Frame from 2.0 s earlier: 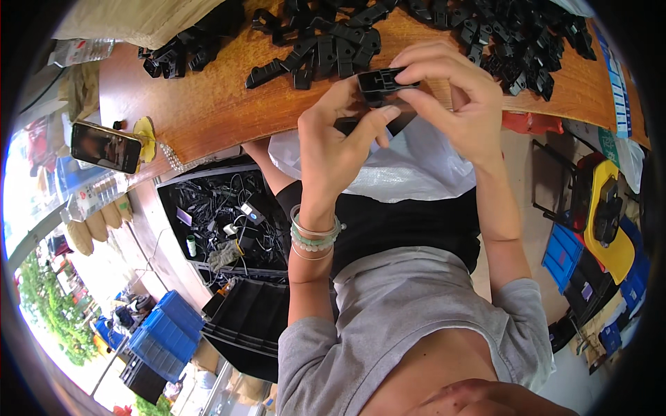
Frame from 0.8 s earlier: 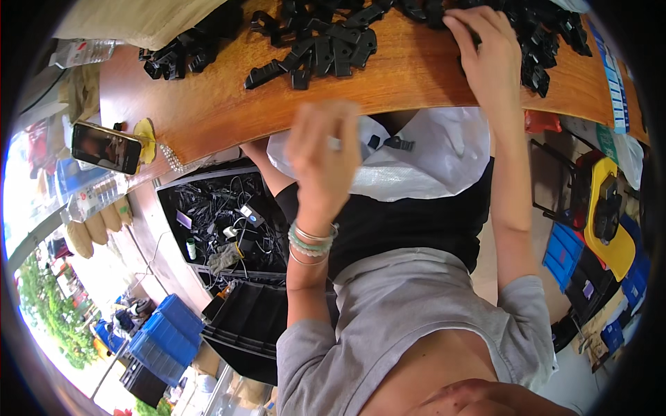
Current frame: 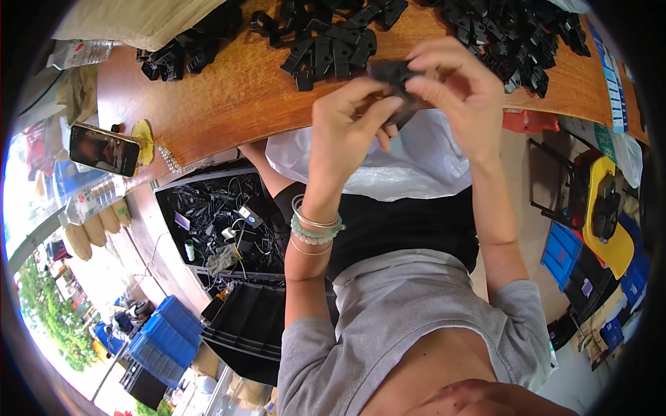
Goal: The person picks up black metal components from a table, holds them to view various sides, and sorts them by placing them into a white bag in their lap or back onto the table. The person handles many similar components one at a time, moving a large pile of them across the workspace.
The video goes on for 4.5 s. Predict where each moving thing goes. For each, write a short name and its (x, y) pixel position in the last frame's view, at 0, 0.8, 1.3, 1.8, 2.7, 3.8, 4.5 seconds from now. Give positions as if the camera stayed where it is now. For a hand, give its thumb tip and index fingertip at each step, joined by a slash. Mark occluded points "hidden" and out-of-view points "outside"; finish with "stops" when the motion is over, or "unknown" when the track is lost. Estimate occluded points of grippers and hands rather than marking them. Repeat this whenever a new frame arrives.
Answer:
black hollow shell: (395, 106) (386, 91) (388, 93) (317, 105) (272, 112) (328, 135) hidden
black ribbed insert: (393, 74) (401, 81) (405, 91) hidden hidden hidden hidden
black hollow shell: (304, 76) (304, 76) (304, 76) (301, 77) (295, 78) (349, 103) hidden
black ribbed insert: hidden hidden (473, 59) (474, 63) (420, 73) (365, 94) hidden
left hand: (393, 98)/(397, 84) (395, 103)/(399, 81) (401, 100)/(400, 78) (303, 74)/(324, 73) (275, 56)/(281, 68) (364, 115)/(357, 99) (373, 111)/(360, 93)
right hand: (411, 77)/(410, 62) (426, 91)/(418, 76) (420, 98)/(414, 85) (489, 79)/(486, 59) (426, 83)/(424, 54) (375, 107)/(369, 82) (435, 112)/(433, 99)

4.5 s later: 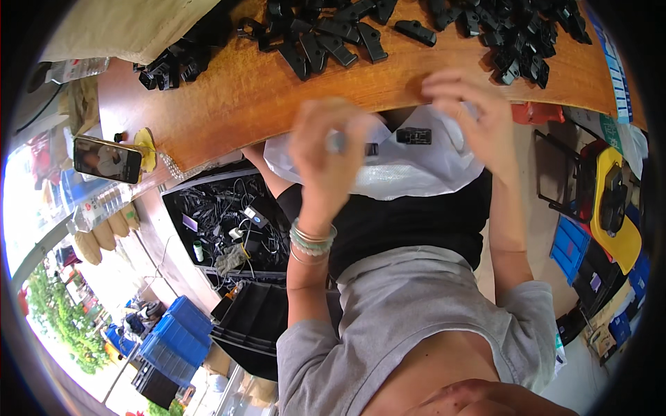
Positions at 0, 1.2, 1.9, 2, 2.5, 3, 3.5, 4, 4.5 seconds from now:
black hollow shell: (295, 60) (371, 100) (294, 106) (301, 110) (338, 123) hidden hidden hidden hidden
black ribbed insert: (415, 32) (387, 90) hidden hidden hidden hidden hidden hidden hidden
black hollow shell: (313, 52) (313, 52) (295, 54) (317, 61) (361, 92) hidden hidden hidden hidden
black ribbed insert: hidden hidden (436, 13) (422, 36) (378, 83) hidden hidden hidden hidden
black hollow shell: (337, 50) (337, 50) (337, 50) (337, 50) (337, 50) (337, 50) (335, 61) (364, 85) (378, 83)
black ribbed insert: hidden hidden hidden hidden hidden hidden (424, 29) (417, 56) (397, 79)
left hand: (364, 111)/(349, 93) (379, 99)/(376, 74) (299, 53)/(295, 50) (322, 64)/(310, 52) (378, 97)/(368, 68) (365, 83)/(348, 71) (344, 70)/(329, 71) (395, 88)/(380, 65) (399, 95)/(392, 69)
right hand: (429, 108)/(425, 95) (393, 93)/(384, 68) (444, 26)/(439, 8) (434, 42)/(427, 24) (388, 88)/(378, 66) (462, 36)/(461, 18) (430, 36)/(434, 19) (419, 77)/(429, 52) (408, 90)/(401, 65)

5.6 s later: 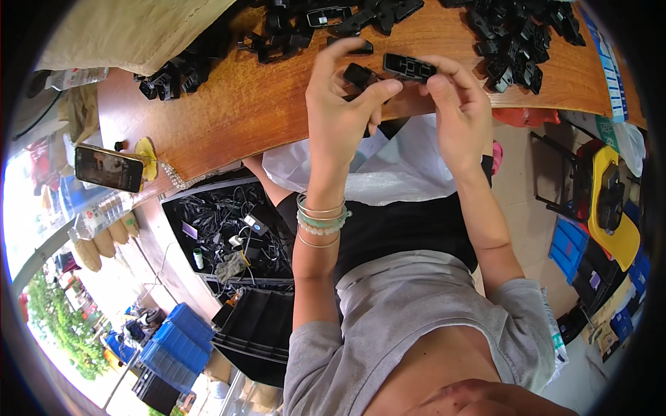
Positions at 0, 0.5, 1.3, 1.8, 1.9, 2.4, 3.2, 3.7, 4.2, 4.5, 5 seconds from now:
black hollow shell: (360, 77) (386, 86) hidden hidden hidden hidden hidden hidden hidden hidden hidden
black ribbed insert: (409, 68) (402, 79) hidden hidden hidden hidden hidden hidden hidden hidden hidden
black hollow shell: (351, 46) (351, 46) (354, 47) (398, 92) (392, 96) (406, 105) (355, 74) (356, 83) (374, 132) hidden hidden
black ribbed insert: hidden hidden (469, 78) (442, 75) (428, 81) (420, 98) hidden hidden hidden hidden hidden
black hollow shell: (329, 17) (329, 17) (329, 17) (329, 17) (329, 17) (329, 17) (374, 52) (376, 62) (400, 98) hidden hidden
black ribbed insert: hidden hidden (462, 51) (462, 51) (462, 51) (462, 51) (429, 63) (395, 59) (417, 91) hidden hidden
black ribbed insert: hidden hidden (503, 68) (503, 68) (503, 68) (503, 68) (503, 68) (503, 68) (503, 68) (503, 69) (439, 61)
left hand: (394, 80)/(366, 47) (402, 94)/(397, 72) (338, 49)/(338, 42) (405, 98)/(398, 72) (413, 100)/(405, 75) (419, 107)/(413, 74) (368, 64)/(358, 53) (389, 74)/(378, 48) (402, 103)/(391, 78) (368, 94)/(359, 79) (353, 29)/(346, 18)
right hand: (426, 74)/(416, 55) (411, 81)/(403, 62) (470, 83)/(466, 63) (453, 86)/(449, 58) (443, 99)/(434, 74) (427, 100)/(420, 72) (432, 75)/(437, 55) (408, 64)/(401, 41) (421, 101)/(413, 74) (509, 81)/(509, 62) (444, 67)/(449, 53)

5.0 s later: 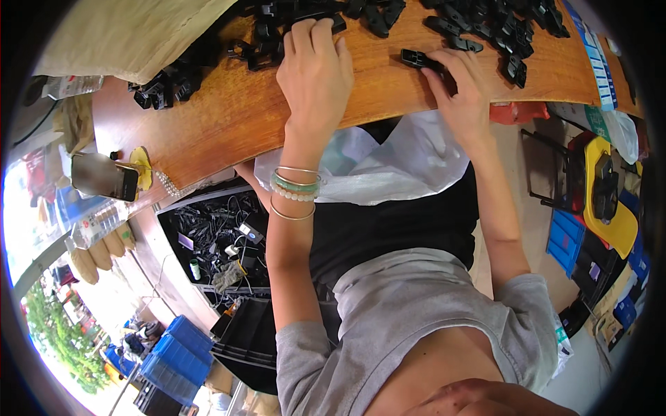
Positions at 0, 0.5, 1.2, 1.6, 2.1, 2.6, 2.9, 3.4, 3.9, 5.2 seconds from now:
black hollow shell: (327, 24) (360, 47) (369, 78) (270, 115) (280, 109) hidden hidden hidden hidden hidden
black ribbed insert: (421, 60) (420, 55) (380, 67) hidden hidden hidden hidden hidden hidden hidden
black hollow shell: hidden hidden (263, 60) (279, 70) (295, 81) (349, 95) (358, 94) (367, 104) hidden hidden
black ribbed insert: hidden hidden hidden hidden (401, 43) (366, 88) (377, 85) (380, 92) hidden hidden
black hollow shell: hidden hidden hidden (239, 51) (239, 51) (239, 51) (239, 51) (239, 51) (236, 49) (347, 85)
black ribbed insert: hidden hidden hidden (372, 21) (372, 21) (372, 21) (372, 21) (372, 21) (372, 21) (367, 76)
left hand: (338, 34)/(331, 23) (356, 45)/(343, 35) (383, 86)/(373, 63) (230, 71)/(258, 72) (308, 79)/(288, 72) (368, 103)/(355, 79) (364, 107)/(358, 79) (367, 107)/(361, 77) (232, 42)/(215, 38) (360, 89)/(352, 62)
right hand: (428, 67)/(432, 52) (428, 62)/(433, 49) (385, 76)/(379, 53) (409, 24)/(399, 6) (405, 54)/(402, 28) (377, 93)/(363, 75) (390, 88)/(376, 73) (380, 103)/(375, 67) (400, 38)/(390, 26) (369, 87)/(357, 61)

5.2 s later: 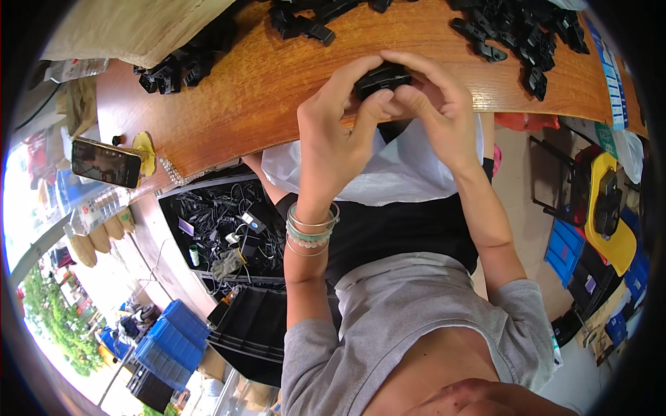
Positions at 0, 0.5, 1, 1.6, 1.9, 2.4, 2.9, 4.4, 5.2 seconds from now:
black hollow shell: (374, 84) (330, 88) (298, 93) (339, 68) (333, 78) (368, 126) hidden hidden hidden
black hollow shell: (317, 31) (317, 31) (310, 60) (351, 54) (358, 53) (390, 87) hidden hidden hidden
black ribbed insert: hidden hidden (410, 33) (364, 38) (375, 47) (407, 74) hidden hidden hidden
black hollow shell: hidden hidden (276, 24) (276, 24) (276, 24) (276, 24) (274, 23) (400, 67) (263, 70)
left hand: (383, 88)/(377, 59) (294, 18)/(268, 17) (329, 76)/(302, 54) (360, 66)/(344, 41) (374, 59)/(361, 47) (391, 91)/(381, 64) (298, 36)/(298, 19) (398, 79)/(391, 43) (241, 24)/(257, 41)
right hand: (392, 87)/(382, 58) (428, 14)/outside (419, 39)/(418, 27) (379, 46)/(375, 26) (390, 50)/(375, 35) (408, 79)/(399, 52) (401, 32)/(400, 15) (409, 69)/(403, 31) (370, 26)/(357, 14)

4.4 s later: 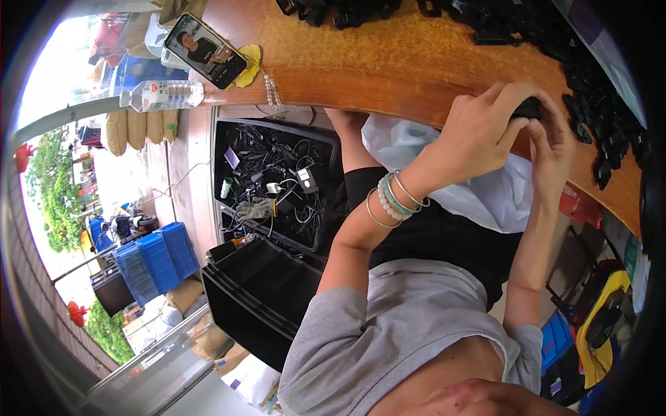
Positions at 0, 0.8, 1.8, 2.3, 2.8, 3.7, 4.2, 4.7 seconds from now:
black hollow shell: (523, 109) (413, 51) hidden hidden hidden hidden hidden hidden
black hollow shell: hidden hidden hidden hidden (439, 62) (491, 128) (498, 133) (511, 149)
black ribbed insert: hidden hidden hidden hidden hidden hidden (513, 134) (523, 149)
black hollow shell: hidden hidden (487, 66) (494, 98) stops
left hand: (520, 117)/(528, 89) (414, 5)/(419, 26) (458, 30)/(446, 25) (475, 51)/(464, 45) (440, 72)/(433, 66) (494, 138)/(492, 113) (503, 148)/(501, 132) (511, 158)/(520, 136)
right hand: (524, 115)/(531, 84) (508, 66)/(502, 52) (493, 16)/(506, 3) (503, 69)/(510, 41) (563, 96)/(558, 80) (542, 109)/(547, 94) (520, 145)/(523, 129) (517, 157)/(526, 127)

